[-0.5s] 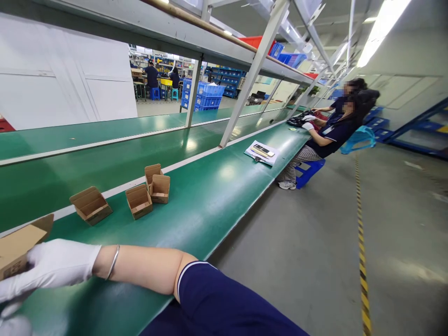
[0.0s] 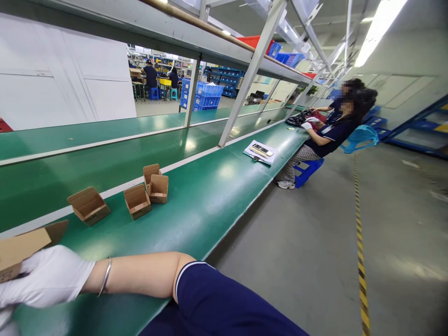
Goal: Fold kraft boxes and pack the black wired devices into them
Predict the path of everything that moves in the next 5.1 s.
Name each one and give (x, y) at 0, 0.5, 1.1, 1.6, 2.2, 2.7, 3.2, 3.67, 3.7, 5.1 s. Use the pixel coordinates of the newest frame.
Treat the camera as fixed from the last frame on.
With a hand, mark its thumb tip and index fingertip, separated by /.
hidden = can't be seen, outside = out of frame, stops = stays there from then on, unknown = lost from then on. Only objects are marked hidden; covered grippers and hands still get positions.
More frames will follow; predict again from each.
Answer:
small kraft box: hidden (92, 218) (115, 212) stops
small kraft box: hidden hidden outside outside outside outside outside (81, 223) (86, 220) (99, 211)

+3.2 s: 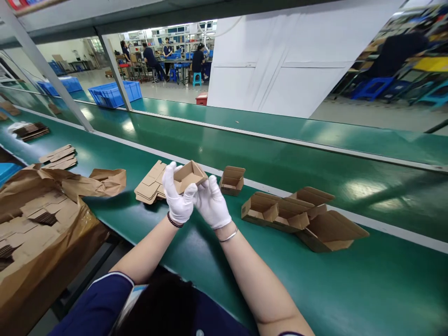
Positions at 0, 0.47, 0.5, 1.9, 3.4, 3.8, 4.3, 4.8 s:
small kraft box: (189, 176) (227, 189) (230, 190) (280, 208) stops
small kraft box: hidden hidden hidden (191, 195) (187, 181) (206, 176) (243, 182) (251, 188)
left hand: (193, 187)/(174, 165) (176, 164)/(160, 156) (176, 165)/(159, 157) (180, 166)/(177, 171) (182, 190)/(169, 169) (178, 176)/(171, 166) (172, 163)/(158, 163) (189, 163)/(187, 157)
right hand: (211, 174)/(192, 170) (222, 204)/(219, 205) (225, 204)/(222, 204) (201, 179)/(196, 170) (203, 179)/(187, 175) (194, 186)/(193, 185) (232, 194)/(227, 193) (199, 178)/(200, 168)

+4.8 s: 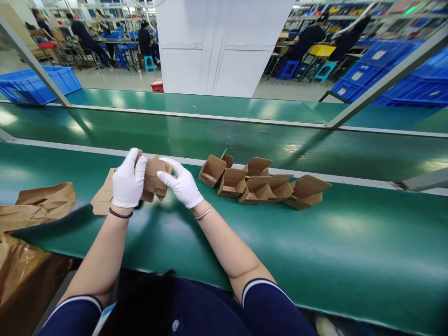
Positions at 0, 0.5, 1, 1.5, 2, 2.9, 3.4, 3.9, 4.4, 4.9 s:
small kraft box: (154, 177) (159, 184) (162, 193) (158, 182) (162, 186) (211, 184) (224, 185) stops
small kraft box: hidden hidden hidden hidden hidden hidden (150, 180) (168, 194) (163, 178) (166, 180)
left hand: (143, 159)/(141, 152) (138, 166)/(151, 169) (130, 168)/(142, 181) (143, 169)/(155, 170) (153, 177)/(162, 180) (128, 165)/(111, 168) (136, 161)/(132, 154) (140, 167)/(147, 181) (146, 163)/(155, 166) (157, 174)/(157, 172)
right hand: (156, 172)/(158, 161) (167, 169)/(172, 166) (171, 162)/(165, 164) (157, 174)/(161, 172) (166, 174)/(164, 180) (204, 197)/(202, 198) (149, 177)/(155, 158) (172, 160)/(172, 166) (158, 170)/(159, 169) (169, 171)/(166, 171)

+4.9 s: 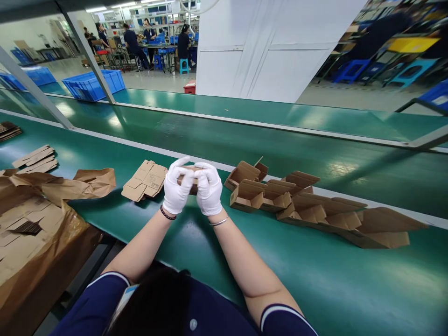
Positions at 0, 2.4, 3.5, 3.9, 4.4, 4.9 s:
small kraft box: (193, 181) (241, 192) stops
small kraft box: hidden (200, 178) (165, 171) (185, 173) (182, 183) (182, 177)
left hand: (191, 174)/(190, 172) (176, 165)/(188, 166) (172, 177)/(145, 162) (182, 187)/(158, 165) (190, 195)/(186, 177) (173, 204)/(159, 182)
right hand: (202, 173)/(197, 173) (182, 168)/(182, 171) (191, 164)/(177, 163) (178, 186)/(177, 183) (186, 178)/(185, 176) (297, 161)/(292, 157)

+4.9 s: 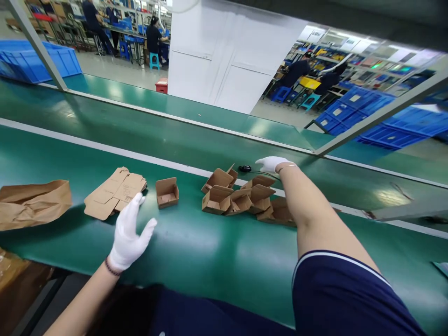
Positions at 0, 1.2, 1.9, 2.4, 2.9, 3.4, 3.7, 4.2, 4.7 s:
small kraft box: (167, 192) (167, 192) (167, 192) (167, 192) (167, 192) (162, 189) (162, 189) (162, 188) (177, 144)
black wired device: (245, 169) (160, 195) (172, 204) (177, 220) (172, 206) (160, 196) hidden hidden hidden
left hand: (153, 219)/(136, 197) (162, 194)/(166, 192) (173, 208)/(172, 188) (177, 226)/(179, 196) (173, 209)/(169, 194) (167, 203)/(160, 180) (166, 203)/(162, 184) (163, 201)/(161, 180) (133, 175)/(114, 168)
right hand: (259, 166)/(254, 162) (191, 205)/(189, 199) (181, 202)/(176, 202) (176, 209)/(174, 209) (170, 210)/(168, 194) (167, 197)/(167, 195) unknown

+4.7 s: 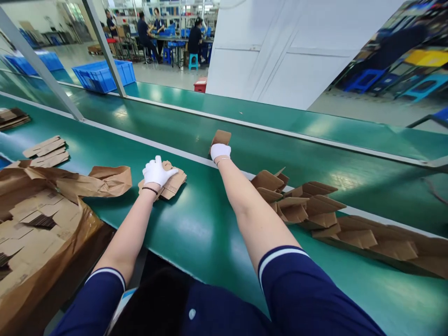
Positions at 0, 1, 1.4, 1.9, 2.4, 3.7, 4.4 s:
small kraft box: (221, 142) (231, 147) stops
small kraft box: hidden (204, 199) (204, 182) (207, 191) (193, 176) (207, 183) (207, 183)
black wired device: outside outside outside outside outside hidden (235, 192)
left hand: (176, 168)/(161, 161) (185, 168)/(191, 178) (198, 166)/(198, 164) (205, 178)/(207, 179) (209, 195)/(172, 165) (205, 203)/(190, 175) (231, 186)/(222, 175)
right hand: (215, 149)/(214, 149) (220, 170)/(211, 167) (208, 179)/(206, 168) (219, 184)/(209, 179) (224, 172)/(201, 169) unknown

